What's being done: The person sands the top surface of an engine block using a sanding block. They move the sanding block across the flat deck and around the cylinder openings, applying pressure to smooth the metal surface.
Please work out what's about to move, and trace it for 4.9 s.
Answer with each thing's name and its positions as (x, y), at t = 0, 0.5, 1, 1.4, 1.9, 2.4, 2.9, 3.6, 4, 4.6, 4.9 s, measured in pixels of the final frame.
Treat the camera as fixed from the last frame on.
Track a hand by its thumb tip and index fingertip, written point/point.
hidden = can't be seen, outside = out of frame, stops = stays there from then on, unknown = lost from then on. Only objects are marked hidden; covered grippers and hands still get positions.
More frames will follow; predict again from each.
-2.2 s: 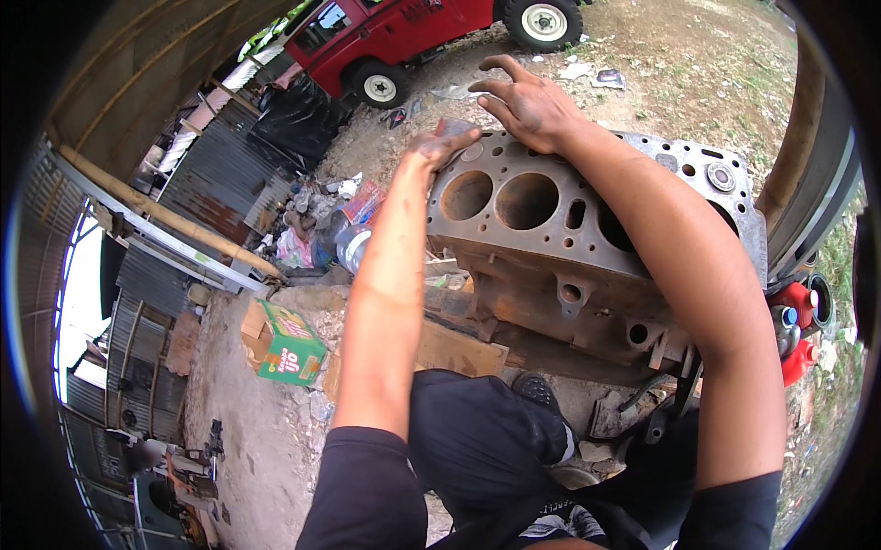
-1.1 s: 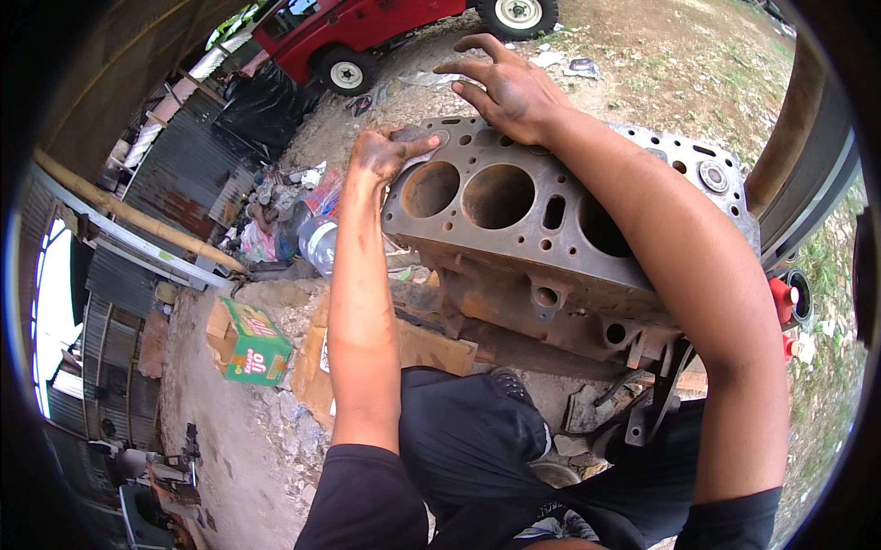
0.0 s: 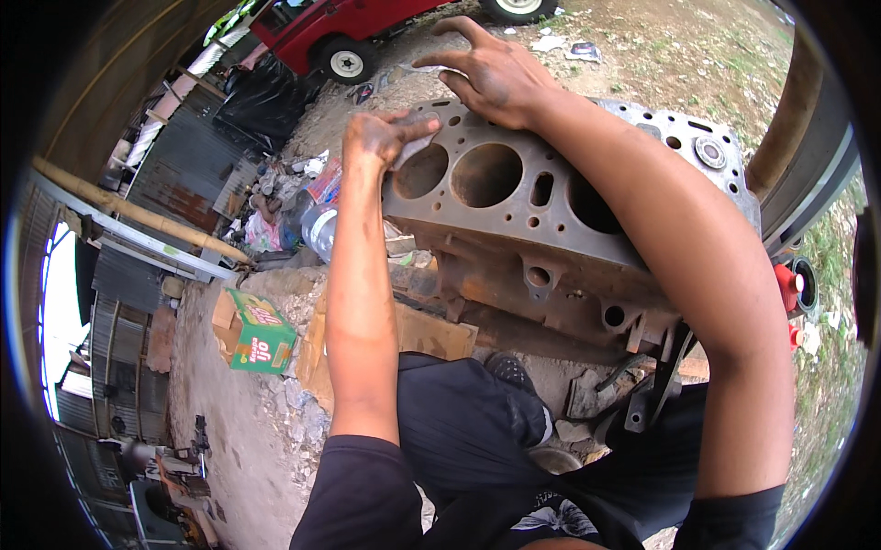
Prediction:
small reddish-brown sandpaper piece: (414, 136) (415, 115) (421, 129) (440, 115) (432, 116) (351, 151) (381, 113) (460, 97) (466, 120) (464, 129) (472, 125)
left hand: (442, 121)/(411, 115) (444, 116)/(416, 119) (444, 121)/(413, 123) (457, 105)/(427, 105) (444, 94)/(409, 100) (340, 150)/(337, 146) (387, 123)/(375, 109) (387, 125)/(392, 118) (384, 126)/(403, 128) (372, 129)/(397, 127) (380, 125)/(406, 128)
right hand: (444, 75)/(418, 60) (454, 78)/(420, 60) (460, 80)/(426, 60) (466, 76)/(429, 57) (465, 72)/(429, 58) (463, 71)/(431, 58) (395, 130)/(386, 85) (471, 97)/(459, 90) (464, 128)/(482, 123) (468, 142)/(478, 135) (472, 132)/(484, 126)

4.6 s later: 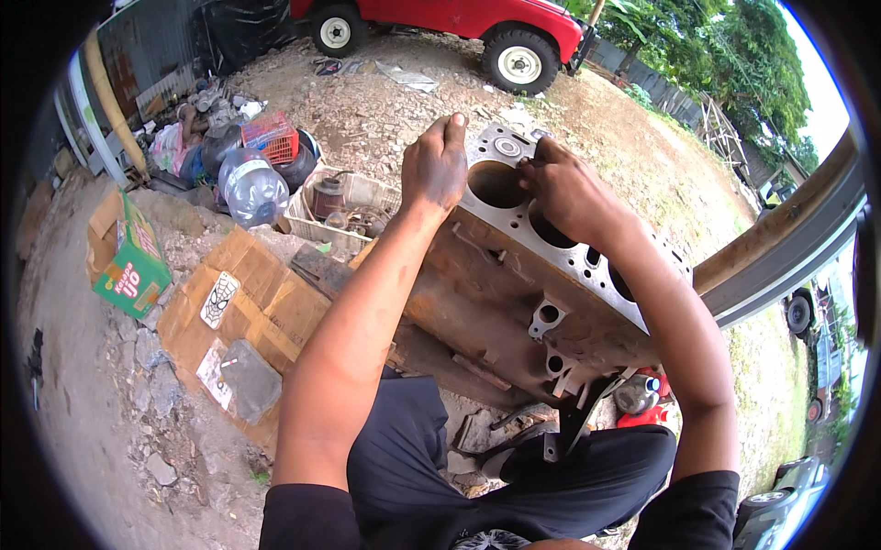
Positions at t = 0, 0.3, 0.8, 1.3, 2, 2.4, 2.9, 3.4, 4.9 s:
small reddish-brown sandpaper piece: (524, 168) (528, 167) (534, 143) (543, 174) (543, 181) (549, 174) (538, 153) (539, 167) (514, 148)
left hand: (455, 113)/(458, 125) (466, 116)/(468, 131) (476, 117)/(481, 130) (471, 120)/(474, 133) (467, 121)/(470, 136) (455, 122)/(457, 143) (478, 112)/(483, 126) (452, 107)/(469, 124) (462, 113)/(476, 134)
right hand: (526, 180)/(528, 178) (529, 174)/(531, 173) (537, 161)/(541, 161) (539, 182)/(539, 182) (535, 195)/(533, 181) (544, 182)/(540, 171) (539, 172)/(528, 156) (549, 182)/(535, 168) (515, 164)/(505, 150)

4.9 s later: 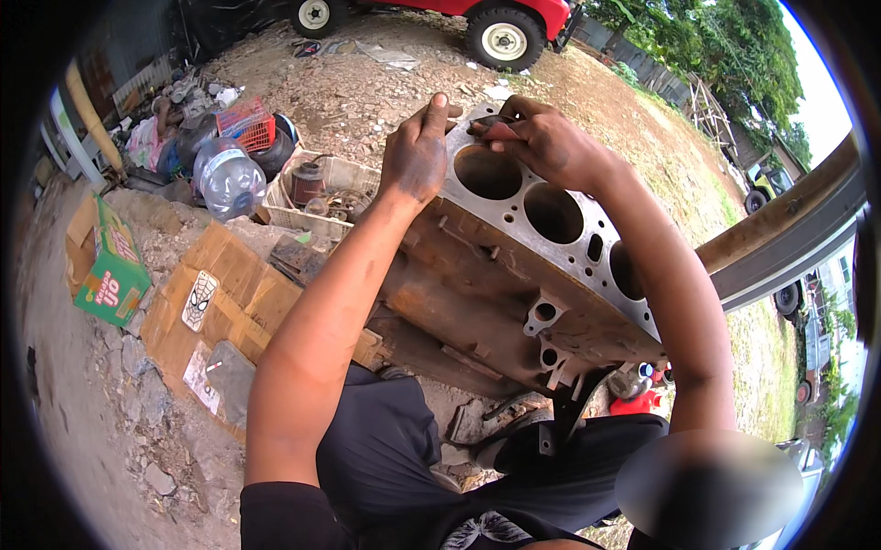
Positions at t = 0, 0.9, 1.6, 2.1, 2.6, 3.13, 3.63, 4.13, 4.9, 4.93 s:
small reddish-brown sandpaper piece: (497, 131) (500, 132) (512, 133) (493, 123) (510, 136) (486, 121) (497, 130) (534, 136) (633, 135) (631, 135)
left hand: (440, 93)/(455, 115) (428, 102)/(444, 114) (433, 101)/(451, 118) (429, 100)/(451, 119) (423, 107)/(447, 123) (419, 105)/(443, 120) (409, 112)/(439, 126) (401, 116)/(429, 123) (401, 120)/(437, 136) (402, 120)/(438, 136)
right hand: (499, 149)/(487, 133) (499, 152)/(496, 140) (517, 140)/(513, 129) (498, 128)/(494, 119) (506, 137)/(503, 129) (490, 126)/(489, 121) (497, 135)/(494, 126) (535, 138)/(530, 130) (631, 118)/(630, 108) (627, 119)/(628, 109)

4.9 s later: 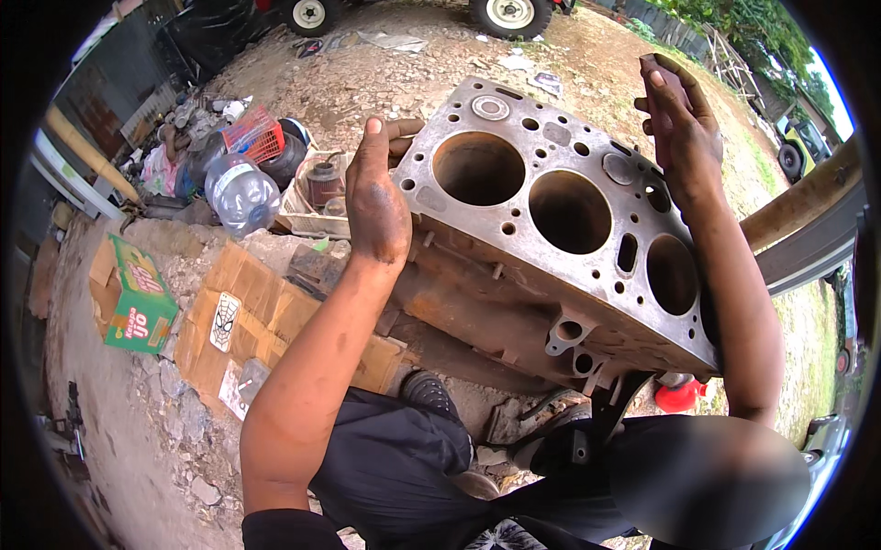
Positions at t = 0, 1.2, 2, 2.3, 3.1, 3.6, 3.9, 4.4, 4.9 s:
small reddish-brown sandpaper piece: (659, 91) (515, 103) (477, 100) (495, 105) (478, 100) (476, 101) (475, 97) (476, 95) (599, 76)
left hand: (366, 115)/(421, 123) (396, 125)/(431, 125) (392, 130)/(425, 122) (389, 128)/(428, 123) (377, 122)/(415, 116) (376, 125)/(418, 119) (384, 126)/(423, 120) (390, 125)/(430, 123) (393, 134)/(431, 129)
right hand: (652, 71)/(651, 59) (510, 111)/(501, 103) (487, 108)/(476, 99) (496, 113)/(487, 102) (478, 106)/(471, 97) (481, 99)/(477, 96) (480, 95)/(477, 85) (474, 78)/(477, 68) (591, 50)/(590, 45)

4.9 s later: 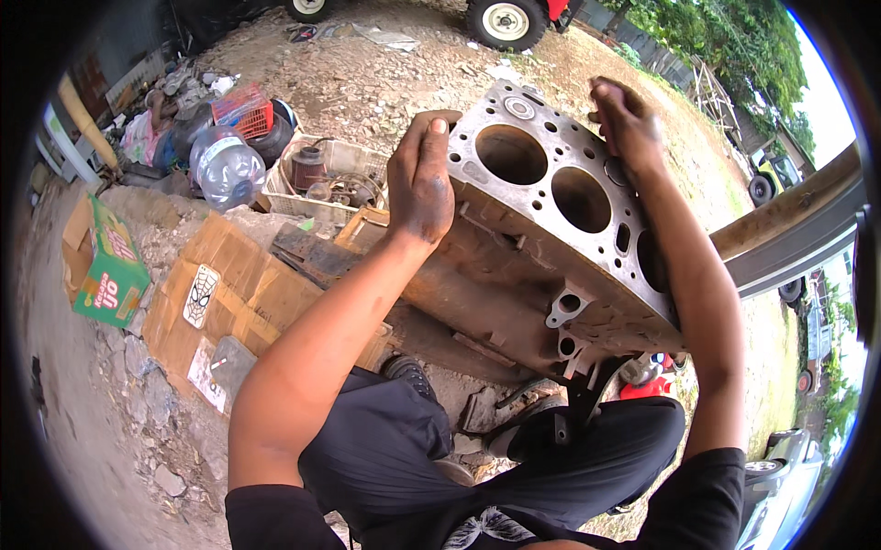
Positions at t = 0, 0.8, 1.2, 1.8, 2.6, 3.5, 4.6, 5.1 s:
small reddish-brown sandpaper piece: (603, 99) (618, 117) (612, 95) (574, 121) (501, 107) (525, 113) (517, 109) (569, 51)
left hand: (432, 119)/(460, 122) (439, 136)/(451, 123) stops
right hand: (602, 77)/(598, 72) (618, 86)/(611, 81) (590, 90)/(593, 87) (560, 122)/(554, 111) (508, 98)/(503, 95) (515, 99)/(508, 96) (509, 98)/(505, 96) (551, 47)/(559, 43)

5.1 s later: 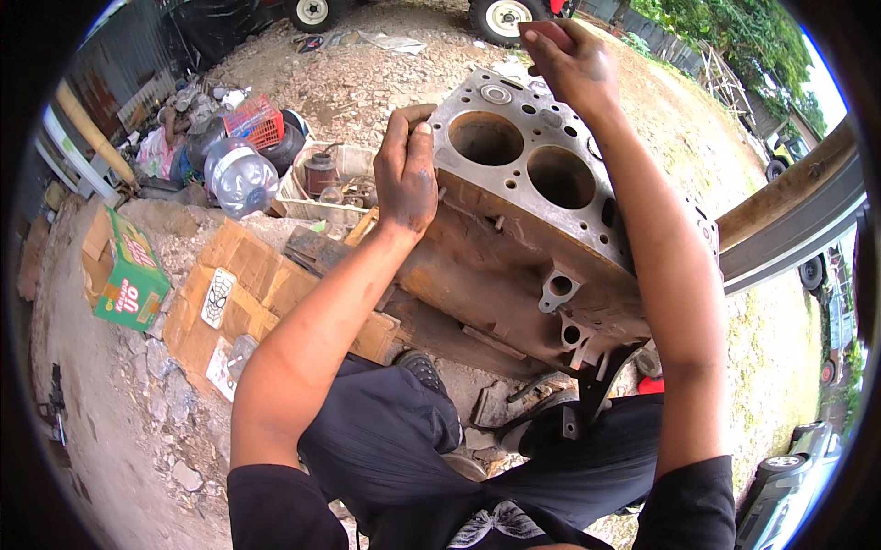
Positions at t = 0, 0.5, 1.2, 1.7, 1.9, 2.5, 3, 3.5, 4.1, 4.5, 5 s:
small reddish-brown sandpaper piece: (545, 36) (564, 48) (523, 117) (473, 102) (496, 111) (504, 118) (493, 112) (572, 55) (556, 60) (542, 57) (535, 52)
left hand: (421, 127)/(436, 115) (417, 131)/(432, 119) (426, 130)/(437, 116) (413, 130)/(433, 117) (414, 132)/(431, 119) (418, 136)/(435, 121) (420, 134)/(437, 120) (417, 139)/(438, 118) (477, 146)/(465, 111) (473, 72)/(442, 68) (455, 78)/(433, 76)
right hand: (525, 33)/(536, 29) (539, 49)/(553, 38) (522, 128)/(508, 114) (485, 115)/(474, 106) (492, 123)/(482, 108) (502, 129)/(492, 112) (501, 128)/(489, 114) (573, 49)/(564, 55) (561, 51)/(548, 57) (546, 51)/(535, 55) (534, 49)/(529, 50)

